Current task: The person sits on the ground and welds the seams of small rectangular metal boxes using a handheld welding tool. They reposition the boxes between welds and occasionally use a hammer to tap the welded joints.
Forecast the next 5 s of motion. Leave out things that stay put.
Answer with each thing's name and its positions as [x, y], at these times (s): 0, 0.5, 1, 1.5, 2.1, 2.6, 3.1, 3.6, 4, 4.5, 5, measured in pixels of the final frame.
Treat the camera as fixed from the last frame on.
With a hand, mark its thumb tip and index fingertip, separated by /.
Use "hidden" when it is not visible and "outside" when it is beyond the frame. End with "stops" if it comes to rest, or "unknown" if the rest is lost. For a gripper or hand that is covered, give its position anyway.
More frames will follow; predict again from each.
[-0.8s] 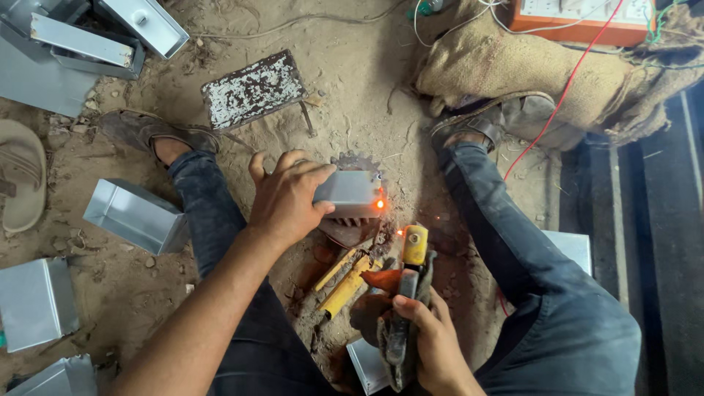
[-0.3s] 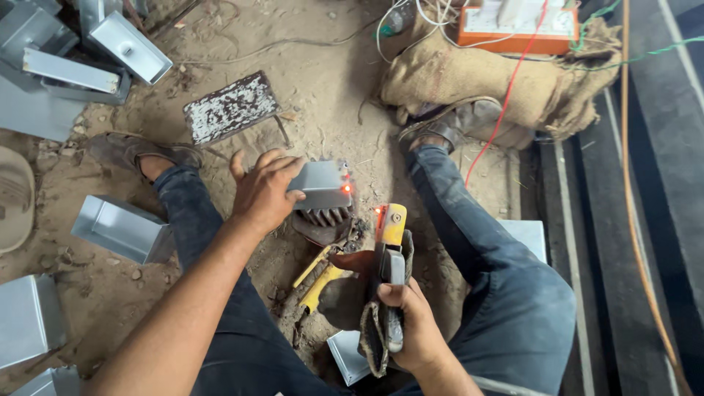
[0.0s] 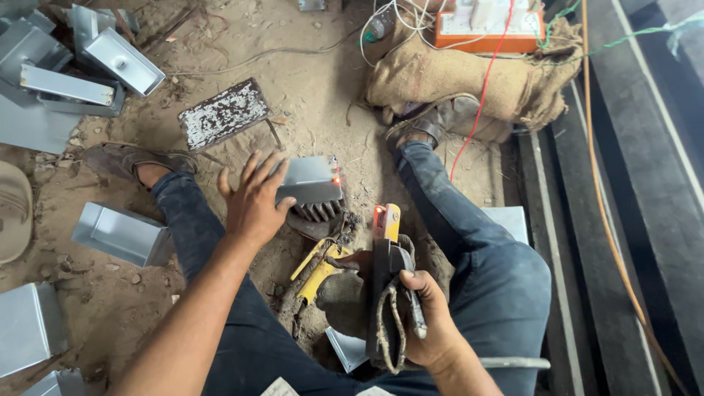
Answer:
yellow and black welding electrode holder: [385, 270] [395, 290] [419, 324] [410, 244] [398, 214] [394, 206] [392, 205] [393, 206] [395, 201] [410, 190] [404, 270]
left hand: [292, 201]/[285, 161] [312, 307]/[306, 277] [309, 308]/[306, 284] [306, 286]/[300, 264] [311, 271]/[307, 256] [326, 281]/[326, 268] [330, 281]/[330, 270] [329, 282]/[330, 271] [330, 282]/[332, 270] [333, 278]/[334, 269] [410, 345]/[386, 321]
right hand: [408, 274]/[382, 290] [406, 333]/[388, 293] [383, 361]/[409, 304] [404, 262]/[394, 265] [384, 224]/[404, 215] [383, 213]/[400, 204] [389, 217]/[400, 207] [391, 212]/[403, 204] [384, 207]/[406, 205] [407, 186]/[400, 195] [398, 285]/[396, 265]

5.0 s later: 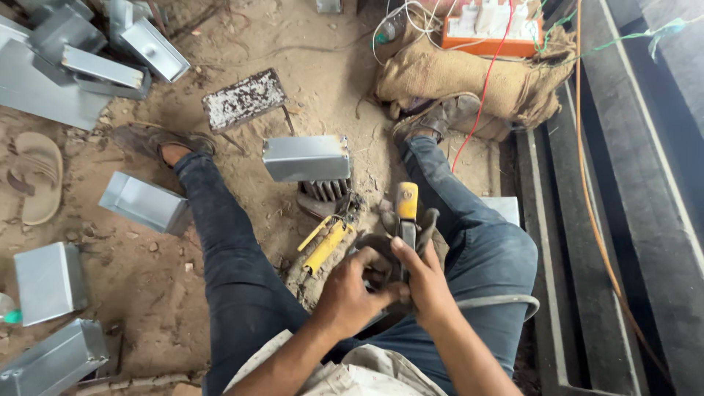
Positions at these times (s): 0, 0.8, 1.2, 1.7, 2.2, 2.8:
yellow and black welding electrode holder: [406, 231] [452, 263] [428, 243] [420, 227] stops
left hand: [409, 290]/[388, 272] [446, 336]/[442, 305] [415, 319]/[411, 280] [318, 229]/[311, 199] [308, 173]/[311, 135] [305, 175]/[309, 156]
right hand: [400, 242]/[398, 229] [464, 294]/[459, 259] [421, 267]/[422, 254] [396, 248]/[421, 229] stops

